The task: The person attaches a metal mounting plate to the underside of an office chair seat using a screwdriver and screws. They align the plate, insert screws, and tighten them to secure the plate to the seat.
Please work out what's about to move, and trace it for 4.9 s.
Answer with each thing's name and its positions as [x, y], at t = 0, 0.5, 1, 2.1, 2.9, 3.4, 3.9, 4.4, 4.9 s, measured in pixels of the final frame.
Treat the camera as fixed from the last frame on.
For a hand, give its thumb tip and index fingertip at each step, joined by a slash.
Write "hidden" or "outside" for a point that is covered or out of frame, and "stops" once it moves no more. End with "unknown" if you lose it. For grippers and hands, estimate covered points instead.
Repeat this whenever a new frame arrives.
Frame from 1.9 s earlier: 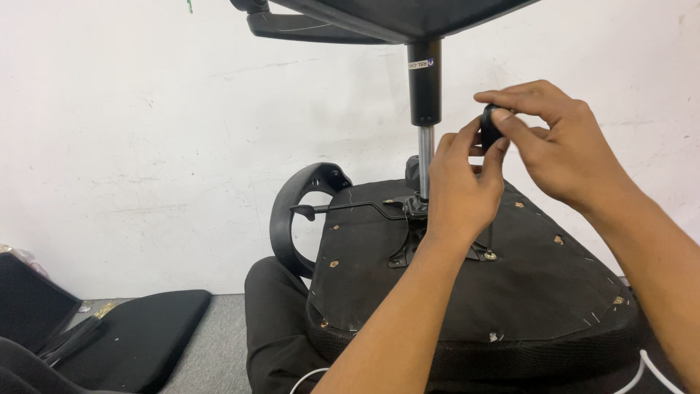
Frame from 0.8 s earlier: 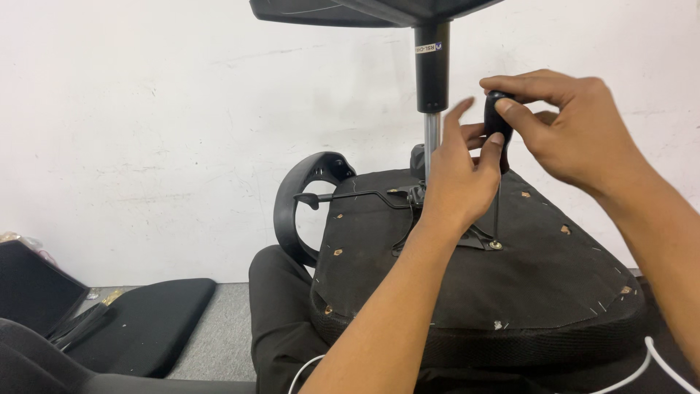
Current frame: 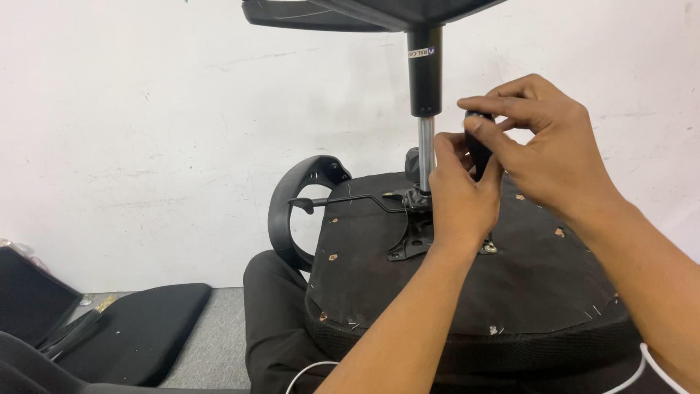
black-handled screwdriver: [481, 164] [488, 158] [487, 145] [480, 153] [491, 166] [495, 165] [501, 160] stops
left hand: [508, 145]/[473, 137] [510, 139]/[484, 119] [504, 142]/[484, 124] [492, 145]/[467, 122] [495, 242]/[489, 237] [493, 249]/[484, 244] [493, 249]/[490, 245] stops
right hand: [472, 125]/[462, 107] [483, 121]/[473, 103] [490, 112]/[474, 93] [471, 122]/[459, 103] [486, 120]/[483, 86] [492, 122]/[491, 86] [496, 144]/[502, 81] stops

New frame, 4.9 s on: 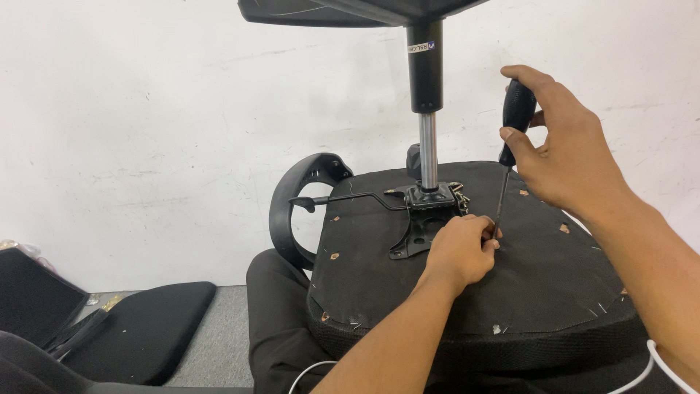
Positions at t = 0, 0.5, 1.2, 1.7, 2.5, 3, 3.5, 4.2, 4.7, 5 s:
black-handled screwdriver: [509, 154] [509, 153] [510, 152] [506, 154] [497, 156] [502, 153] [462, 174] [514, 154] [511, 154] [508, 154]
right hand: [506, 136]/[506, 71] [510, 132]/[507, 74] [516, 91]/[503, 72] [510, 92]/[498, 76] [497, 99]/[481, 79] [505, 94]/[493, 68] [521, 124]/[500, 93] [523, 75]/[508, 83] [496, 98]/[498, 71] [519, 84]/[495, 67]

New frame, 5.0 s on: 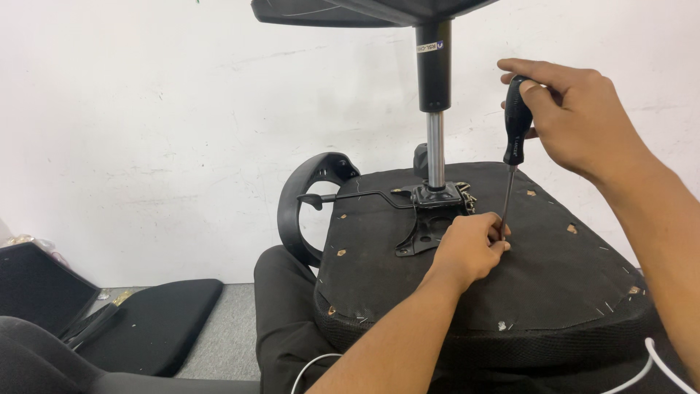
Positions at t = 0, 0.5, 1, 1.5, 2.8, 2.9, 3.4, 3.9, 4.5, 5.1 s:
black-handled screwdriver: [514, 153] [511, 154] [510, 155] [507, 156] [511, 157] [508, 159] [509, 160] [516, 156] [529, 155] [508, 157]
right hand: [526, 84]/[502, 67] [524, 87]/[498, 82] [519, 83]/[494, 68] [507, 89]/[497, 75] [520, 88]/[497, 76] [513, 96]/[492, 81] [509, 96]/[488, 79] [516, 106]/[503, 75] [509, 106]/[529, 56] [494, 106]/[498, 85]

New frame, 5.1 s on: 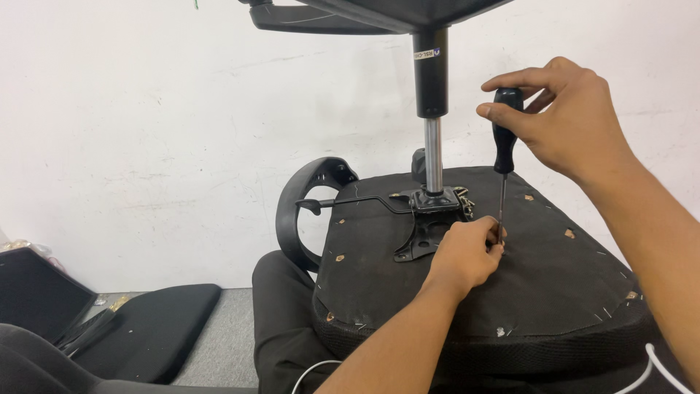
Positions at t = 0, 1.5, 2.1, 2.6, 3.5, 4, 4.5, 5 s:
black-handled screwdriver: [504, 162] [502, 163] [499, 163] [509, 160] [511, 137] [499, 134] [501, 133] [494, 127]
left hand: [502, 248]/[501, 236] [506, 251]/[498, 238] [502, 248]/[499, 238] [498, 250]/[500, 241] [542, 115]/[497, 97] [524, 106]/[492, 92] [521, 123]/[490, 106] [513, 116]/[478, 88]
right hand: [490, 112]/[494, 90] [485, 103]/[484, 92] [486, 101]/[481, 92] [518, 90]/[497, 77] [521, 100]/[505, 76] [507, 98]/[496, 80] [509, 101]/[500, 80] [507, 97]/[496, 75]

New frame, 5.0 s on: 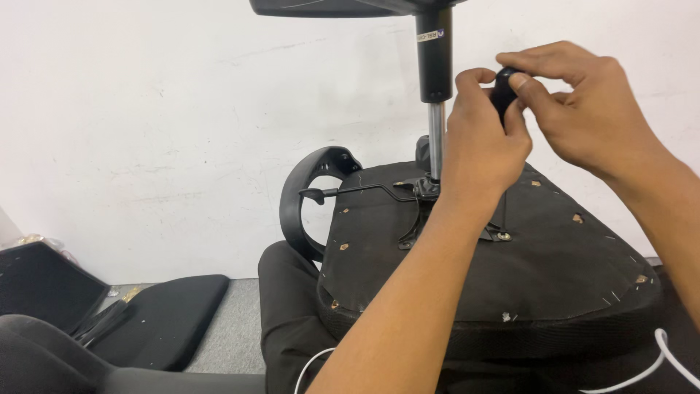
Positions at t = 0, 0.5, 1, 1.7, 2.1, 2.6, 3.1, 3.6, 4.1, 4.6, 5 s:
black-handled screwdriver: [502, 115] [505, 133] [509, 134] [527, 145] [530, 144] [535, 147] [528, 142] [532, 146] [502, 145] [458, 192] [461, 203]
brass-colored screw: [504, 236] [503, 236] [504, 233] [513, 230] [511, 234] [512, 233] [512, 232] [510, 231] [507, 231] [510, 255] [480, 294]
left hand: [522, 102]/[486, 75] [529, 110]/[494, 90] [532, 114]/[495, 92] [557, 122]/[518, 99] [566, 118]/[529, 103] [571, 121]/[527, 109] [580, 114]/[519, 102] [567, 118]/[523, 91] [506, 141]/[475, 100] [453, 163]/[423, 148] [466, 171]/[438, 146]
right hand: [516, 82]/[504, 60] [516, 100]/[489, 77] [528, 111]/[498, 70] [545, 104]/[519, 85] [542, 105]/[524, 82] [545, 103]/[521, 79] [541, 106]/[524, 78] [542, 104]/[521, 79] [508, 124]/[494, 77] [459, 179]/[445, 142] [463, 185]/[447, 140]

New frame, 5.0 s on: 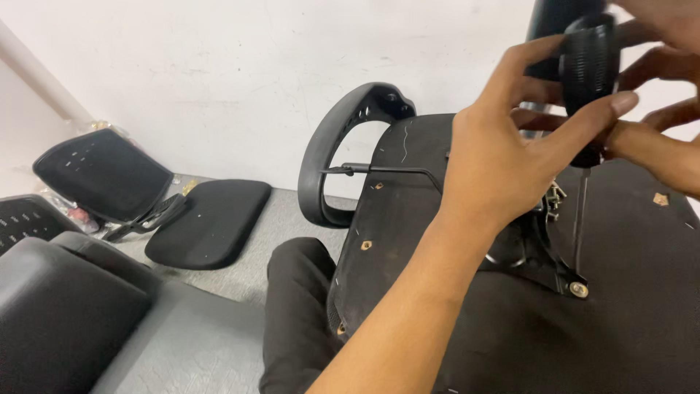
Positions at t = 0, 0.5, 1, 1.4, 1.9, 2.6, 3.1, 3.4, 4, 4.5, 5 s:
black-handled screwdriver: [585, 155] [641, 83] outside outside outside outside outside outside outside outside outside
brass-colored screw: [579, 290] [588, 212] [628, 204] [653, 221] [657, 240] [649, 242] [647, 242] [646, 241] [643, 241] [643, 240] [662, 250]
left hand: [627, 104]/[564, 45] outside/[637, 15] outside outside outside outside/[658, 75] [579, 219]/[568, 204] [578, 224]/[579, 204] [569, 221]/[562, 184] [566, 224]/[565, 194] [564, 222]/[563, 190]
right hand: [587, 116]/[577, 27] [645, 102]/[640, 72] outside outside outside unknown

